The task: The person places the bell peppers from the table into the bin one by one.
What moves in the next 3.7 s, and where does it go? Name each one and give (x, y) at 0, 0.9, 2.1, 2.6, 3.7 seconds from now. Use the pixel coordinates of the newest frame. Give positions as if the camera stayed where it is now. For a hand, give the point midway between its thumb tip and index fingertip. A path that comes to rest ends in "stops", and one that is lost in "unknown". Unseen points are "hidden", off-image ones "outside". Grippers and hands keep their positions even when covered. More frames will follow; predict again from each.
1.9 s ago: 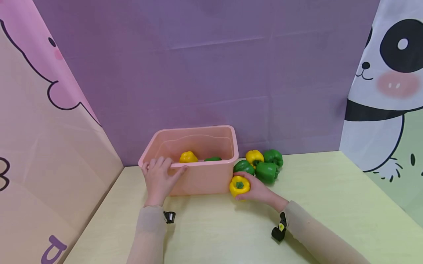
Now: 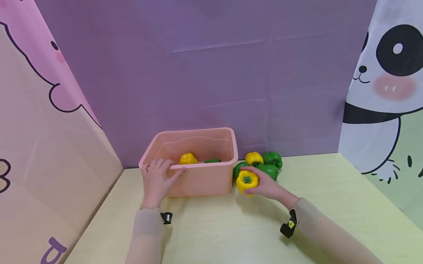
yellow bell pepper: (247, 183) (249, 179) (250, 166) (253, 156) (248, 136)
right hand: (236, 178) (238, 174) (239, 162) (241, 152) (236, 131)

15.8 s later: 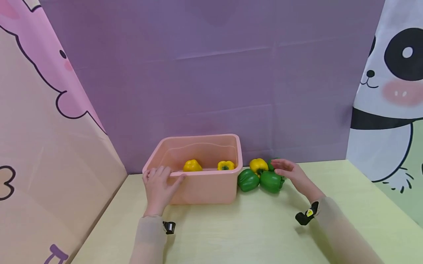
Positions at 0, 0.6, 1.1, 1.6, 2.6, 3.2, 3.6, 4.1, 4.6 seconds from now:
green bell pepper: (271, 182) (271, 182) (271, 181) (271, 183) (274, 179) (275, 176) (276, 174) stops
right hand: (266, 165) (264, 172) (262, 175) (263, 176) (266, 173) (268, 171) (269, 169) stops

